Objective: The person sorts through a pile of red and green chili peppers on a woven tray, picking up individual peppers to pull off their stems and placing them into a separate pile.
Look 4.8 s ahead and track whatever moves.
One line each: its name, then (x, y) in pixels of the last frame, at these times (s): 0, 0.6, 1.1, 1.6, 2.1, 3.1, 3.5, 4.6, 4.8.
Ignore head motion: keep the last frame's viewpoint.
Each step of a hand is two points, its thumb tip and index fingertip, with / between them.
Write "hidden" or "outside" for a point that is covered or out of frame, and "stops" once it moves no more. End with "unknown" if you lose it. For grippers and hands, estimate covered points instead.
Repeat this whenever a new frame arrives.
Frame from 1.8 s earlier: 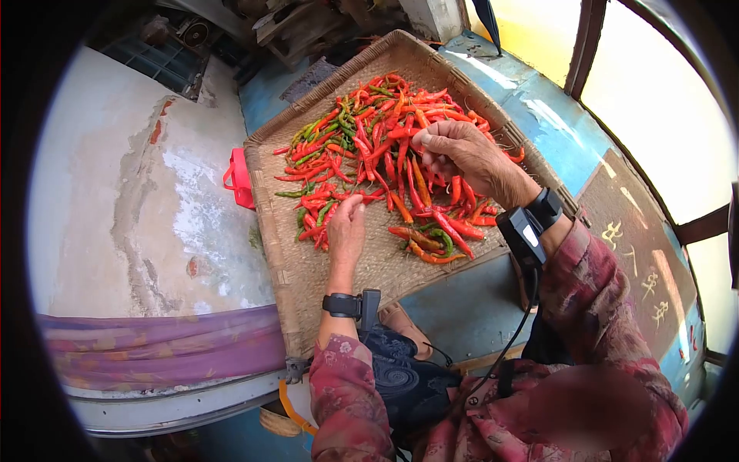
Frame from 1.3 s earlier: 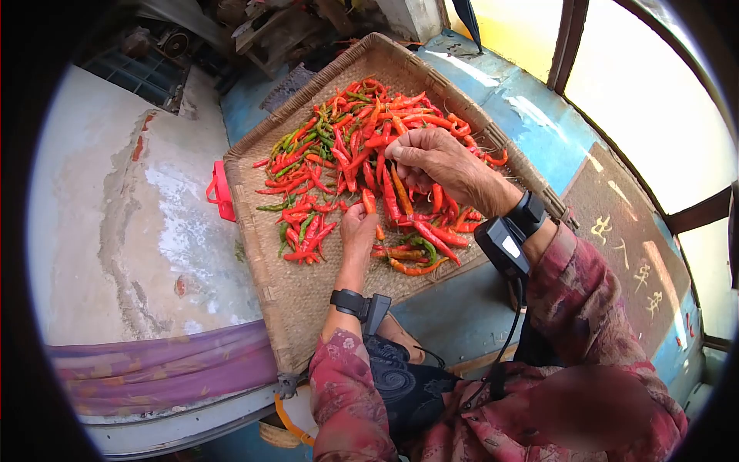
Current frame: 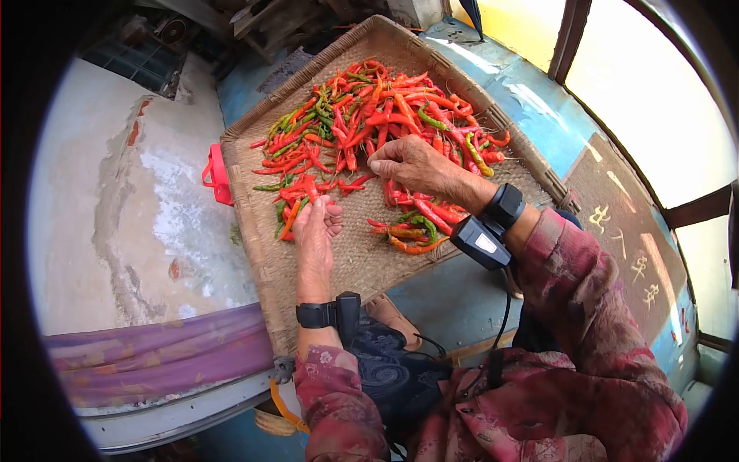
yellow-orange chili pepper: (415, 247) (415, 247) (355, 172) (381, 157) (397, 128) (408, 117) (419, 105) (391, 159) (379, 160)
curved green chili pepper: (427, 226) (427, 226) (342, 189) (362, 171) (302, 207) hidden hidden hidden hidden
left hand: (328, 200)/(340, 199) (402, 245)/(408, 226) (368, 205)/(364, 186) (386, 209)/(373, 180) (300, 209)/(279, 188) (318, 201)/(311, 193) (390, 206)/(378, 179) (375, 199)/(379, 202) (359, 200)/(363, 203)
right hand: (370, 165)/(377, 171) (388, 156)/(394, 165) (374, 197)/(383, 190) (374, 181)/(375, 186) (397, 149)/(393, 136) (393, 141)/(394, 146) (396, 124)/(393, 133) (358, 184)/(377, 198) (356, 180)/(372, 197)

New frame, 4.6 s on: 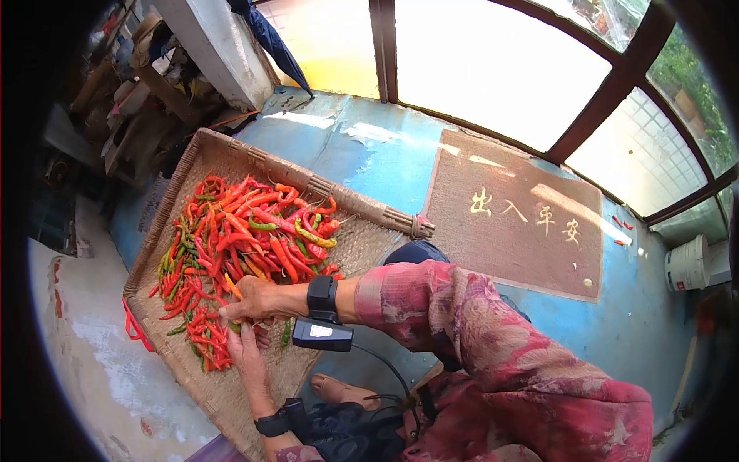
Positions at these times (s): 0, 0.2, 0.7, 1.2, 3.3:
yellow-orange chili pepper: (232, 286) (224, 289) (215, 273) (220, 295) (227, 265)
left hand: (242, 320)/(250, 318) (235, 323)/(242, 322) (204, 335)/(210, 339) (236, 326)/(238, 314) unknown
right hand: (222, 316)/(244, 318) (224, 309)/(244, 316) (222, 295)/(237, 302) (229, 314)/(239, 314) (215, 297)/(233, 308)

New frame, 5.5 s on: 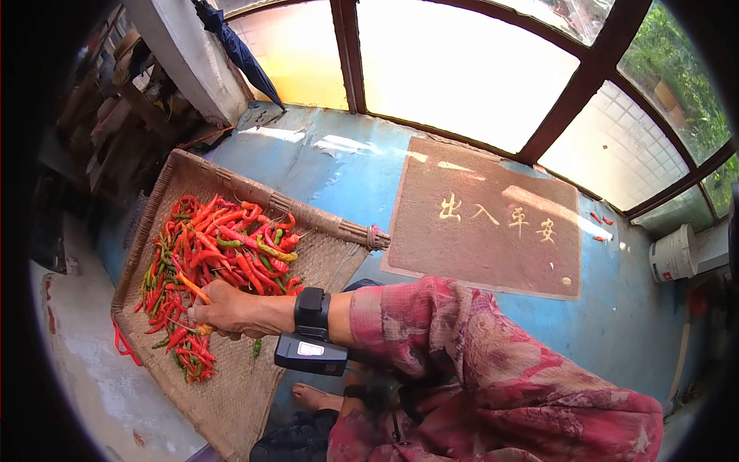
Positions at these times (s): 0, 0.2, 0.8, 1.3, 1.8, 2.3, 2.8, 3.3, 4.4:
yellow-orange chili pepper: (193, 288) (200, 273) (210, 260) (206, 269) (200, 281) (203, 288) (208, 282) (204, 321) (200, 289)
long red chili pepper: hidden (277, 320) (277, 320) (277, 320) (232, 328) (186, 334) (167, 345) (166, 338) hidden
right hand: (189, 315)/(203, 321) (191, 302)/(204, 309) (208, 283)/(215, 288) (199, 296)/(206, 300) (189, 302)/(198, 308) (199, 307)/(204, 309) (197, 298)/(204, 303) (199, 336)/(202, 341) (193, 314)/(197, 312)

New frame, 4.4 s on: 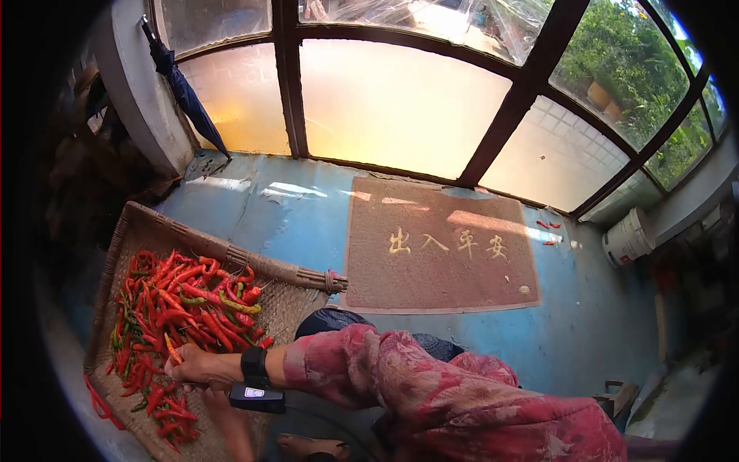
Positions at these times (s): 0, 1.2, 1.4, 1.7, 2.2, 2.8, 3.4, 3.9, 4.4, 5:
yellow-orange chili pepper: (172, 349) (194, 400) (182, 388) (176, 380) (167, 327) (177, 367) hidden hidden hidden hidden
mottled orange chili pepper: hidden hidden hidden hidden (182, 386) (195, 409) (176, 382) (176, 381) (181, 382) (161, 391)
left hand: (233, 393)/(219, 383) (169, 409)/(167, 405) (153, 433)/(153, 424) (190, 407)/(189, 392) (159, 415)/(142, 417) (180, 403)/(175, 397) (191, 393)/(180, 387) (178, 416)/(174, 415) (216, 379)/(204, 372) (184, 397)/(183, 396)
right hand: (169, 374)/(172, 372) (211, 412)/(214, 403) (198, 406)/(205, 403) (183, 399)/(191, 401) (165, 353)/(169, 355) (177, 389)/(187, 388) (164, 338)/(161, 342) (164, 337)/(162, 339) (164, 338)/(160, 336) (173, 361)/(168, 356)

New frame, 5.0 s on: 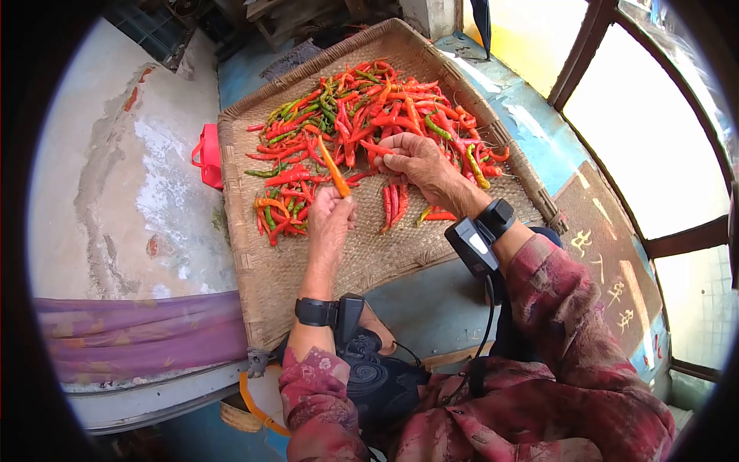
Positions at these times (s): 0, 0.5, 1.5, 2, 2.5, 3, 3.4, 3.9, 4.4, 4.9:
mottled orange chili pepper: (335, 171) (270, 217) (270, 217) (270, 217) (270, 217) (270, 217) (270, 217) (270, 217) hidden hidden
small red chili pepper: (375, 148) (342, 178) hidden hidden hidden hidden hidden hidden hidden hidden
orange-red chili pepper: (394, 202) (394, 202) (391, 191) (372, 181) (352, 194) (291, 246) stops
slim red chili pepper: (387, 208) (387, 208) hidden hidden (368, 198) (366, 201) (297, 197) hidden hidden hidden
left hand: (348, 196)/(345, 194) (306, 194)/(314, 193) (390, 210)/(378, 197) (371, 194)/(373, 184) (362, 210)/(375, 220) (334, 219)/(349, 221) (310, 215)/(314, 220) (369, 223)/(364, 217) (280, 238)/(269, 225) (389, 216)/(384, 204)
right hand: (383, 157)/(378, 150) (357, 179)/(361, 184) (399, 150)/(402, 162) (366, 199)/(372, 209) (356, 205)/(360, 211) (360, 205)/(367, 214) (370, 184)/(380, 202) (360, 209)/(365, 204) (439, 149)/(449, 116) (391, 179)/(392, 163)

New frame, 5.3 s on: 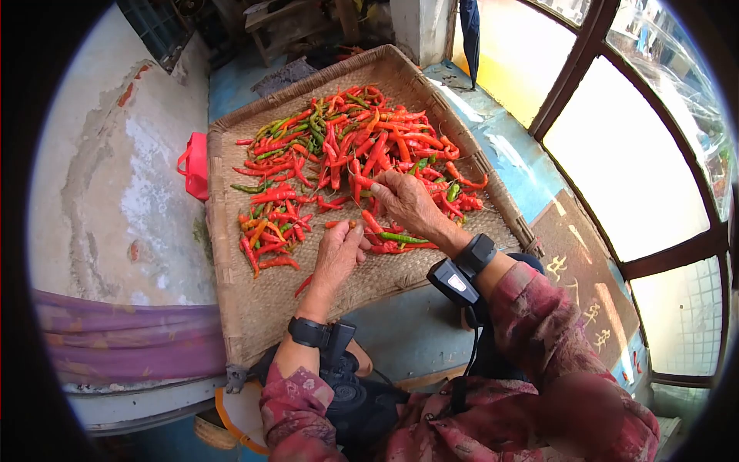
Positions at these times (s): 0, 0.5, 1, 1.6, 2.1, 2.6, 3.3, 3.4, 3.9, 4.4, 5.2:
thick red chili pepper: (364, 181) (352, 192) (350, 191) (338, 214) (267, 251) hidden hidden hidden hidden hidden hidden
light green chili pepper: (402, 238) (402, 238) (294, 230) hidden hidden hidden hidden hidden hidden hidden hidden
bright green chili pepper: hidden hidden hidden hidden hidden (345, 222) (272, 254) (263, 259) (263, 259) hidden hidden
large red chili pepper: hidden hidden hidden hidden hidden hidden hidden (388, 186) (341, 207) (254, 239) hidden
left hand: (358, 224)/(363, 227) (320, 222)/(319, 219) (292, 231)/(296, 232) (337, 237)/(337, 233) (259, 258)/(250, 251) (370, 242)/(367, 237) (287, 246)/(277, 232) (315, 240)/(310, 230) (336, 204)/(349, 208) (263, 236)/(252, 237) (274, 249)/(259, 236)
right hand: (375, 190)/(375, 192) (358, 207)/(355, 203) (351, 207)/(351, 216) (350, 223)/(351, 215) (400, 234)/(397, 225) (354, 232)/(358, 227) (419, 194)/(424, 185) (408, 188)/(419, 179) (367, 217)/(376, 211) (375, 202)/(376, 203) (418, 232)/(425, 218)

